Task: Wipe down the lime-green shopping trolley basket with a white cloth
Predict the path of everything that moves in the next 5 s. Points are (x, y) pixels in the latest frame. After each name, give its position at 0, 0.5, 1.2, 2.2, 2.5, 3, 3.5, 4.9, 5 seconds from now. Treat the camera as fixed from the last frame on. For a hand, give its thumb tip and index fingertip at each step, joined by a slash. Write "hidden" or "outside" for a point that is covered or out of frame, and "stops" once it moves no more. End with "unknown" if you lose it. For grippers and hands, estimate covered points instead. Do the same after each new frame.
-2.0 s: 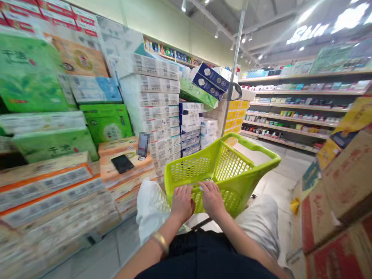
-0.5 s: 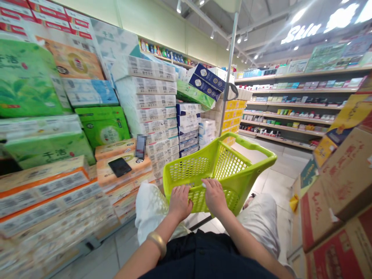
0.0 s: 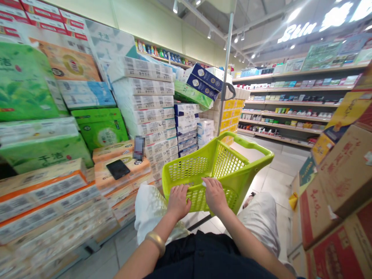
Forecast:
white cloth: (205, 183) (206, 183) (214, 179) (224, 176) (219, 177) (213, 180) (249, 177) (218, 190) (221, 188)
left hand: (187, 199)/(189, 189) (193, 197)/(194, 179) (201, 201)/(204, 184) (199, 203)/(202, 184) stops
right hand: (209, 188)/(201, 179) (206, 190)/(199, 180) (217, 183)/(211, 175) (225, 179)/(220, 172) (222, 181)/(216, 174) (217, 184)/(210, 176) (248, 178)/(250, 173) (218, 189)/(215, 185) (220, 189)/(219, 184)

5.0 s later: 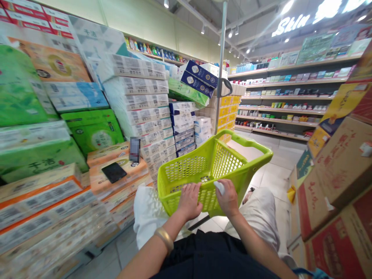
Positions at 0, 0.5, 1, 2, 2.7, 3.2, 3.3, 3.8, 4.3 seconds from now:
white cloth: (219, 187) (217, 190) (224, 189) (233, 187) (236, 173) (244, 171) (251, 169) (256, 170) (260, 166)
left hand: (199, 204)/(201, 184) (198, 203)/(200, 184) (199, 204)/(200, 184) (198, 203)/(200, 184) (190, 199)/(196, 185) (219, 201)/(220, 175) (217, 200)/(220, 176) (212, 203)/(216, 178) unknown
right hand: (218, 187)/(217, 182) (216, 189)/(216, 187) (221, 188)/(222, 185) (231, 187)/(232, 184) (234, 176)/(232, 169) (244, 174)/(241, 164) (249, 172)/(247, 163) (252, 169)/(251, 164) (257, 165)/(256, 160)

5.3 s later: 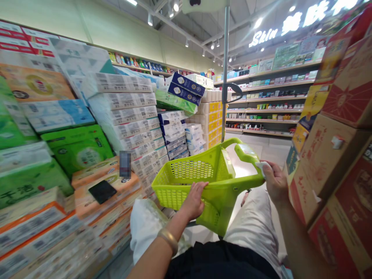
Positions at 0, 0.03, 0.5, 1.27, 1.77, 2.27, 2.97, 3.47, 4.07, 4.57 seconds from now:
lime-green shopping trolley: (206, 181) (205, 180) (199, 178) (204, 175) (205, 175) (206, 175) (206, 174) (205, 175) (206, 172) (208, 172)
white cloth: (263, 167) (262, 167) (245, 174) (230, 185) (246, 175) (236, 176) (208, 165) (213, 162) (189, 176) hidden
left hand: (199, 203)/(208, 183) (198, 202)/(207, 183) (188, 201)/(193, 181) (217, 198)/(224, 174) (218, 197)/(224, 182) unknown
right hand: (264, 165)/(259, 163) (263, 165)/(258, 164) (246, 173)/(242, 169) (228, 188)/(225, 180) (247, 176)/(241, 170) (235, 176)/(232, 169) (211, 166)/(205, 161) (213, 163)/(209, 159) (193, 178)/(189, 175) (190, 181)/(188, 171)

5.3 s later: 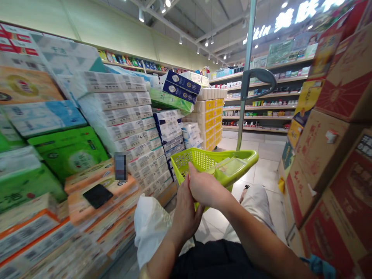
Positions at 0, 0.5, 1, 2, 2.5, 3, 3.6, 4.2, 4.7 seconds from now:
lime-green shopping trolley: (209, 172) (209, 172) (206, 172) (204, 173) (204, 175) (200, 176) stops
white cloth: hidden (212, 179) (213, 178) (218, 170) (215, 167) (218, 165) (215, 169) (211, 173) (220, 169)
left hand: (205, 201)/(188, 177) (204, 199)/(192, 177) (200, 197)/(194, 183) (194, 197)/(193, 189) (193, 195)/(190, 184) (210, 193)/(203, 169) (206, 192)/(200, 172) stops
right hand: (194, 187)/(189, 167) (212, 182)/(206, 179) (214, 184)/(207, 177) (218, 171)/(214, 166) (217, 166)/(213, 162) (220, 168)/(214, 164) (217, 171)/(211, 166) (215, 176)/(209, 170) (223, 172)/(218, 166)

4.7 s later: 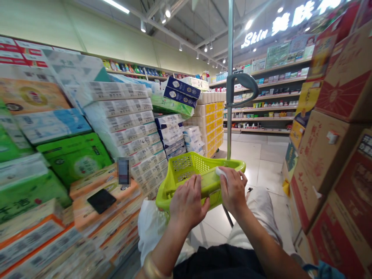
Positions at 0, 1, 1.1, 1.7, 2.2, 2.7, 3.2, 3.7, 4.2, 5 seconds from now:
lime-green shopping trolley: (198, 180) (198, 180) (199, 180) (193, 178) (191, 178) (191, 178) (190, 178) (191, 179) (191, 179) (189, 182)
white cloth: (220, 172) (235, 168) (236, 168) (214, 187) (219, 184) (218, 185) (216, 185) (214, 186) (220, 182) (224, 176)
left hand: (205, 197)/(200, 175) (202, 193)/(197, 174) (200, 192)/(196, 174) (207, 188)/(211, 176) (205, 191)/(206, 183) (204, 190)/(205, 183) (203, 190)/(204, 184) (207, 191)/(207, 184) (208, 192)/(208, 184) (202, 193)/(203, 187)
right hand: (223, 175)/(218, 169) (236, 172)/(231, 167) (237, 172)/(232, 166) (218, 189)/(211, 182) (221, 188)/(217, 179) (220, 185)/(215, 179) (219, 188)/(214, 180) (217, 188)/(212, 180) (222, 184)/(217, 178) (227, 178)/(222, 175)

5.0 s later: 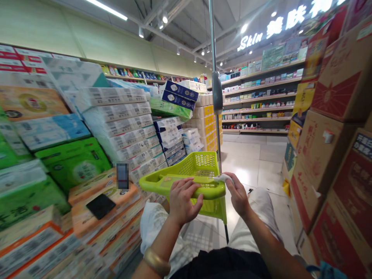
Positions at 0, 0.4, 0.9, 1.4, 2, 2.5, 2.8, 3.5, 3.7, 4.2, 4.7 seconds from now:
lime-green shopping trolley: (188, 184) (187, 185) (184, 187) (184, 187) (183, 186) (184, 186) (184, 186) (184, 187) (182, 186) (182, 186) (178, 185)
white cloth: (224, 178) (225, 180) (208, 169) (192, 170) (192, 171) (188, 167) (183, 139) (182, 140) (189, 146) (192, 131) (171, 74)
left hand: (202, 195)/(203, 189) (190, 189)/(194, 191) (205, 185)/(196, 161) (195, 188)/(182, 164) (192, 192)/(188, 174) (193, 170)/(186, 159) (189, 143)/(184, 134) (188, 141)/(184, 131) (191, 150)/(182, 137) (178, 140)/(167, 122) (144, 111)/(149, 103)
right hand: (227, 180)/(221, 177) (230, 178)/(225, 176) (208, 165)/(204, 163) (193, 159)/(190, 160) (192, 180)/(190, 167) (201, 178)/(200, 169) (200, 181)/(198, 173) (197, 165)/(193, 162) (200, 153)/(197, 145) (194, 126)/(196, 120) (167, 73)/(171, 65)

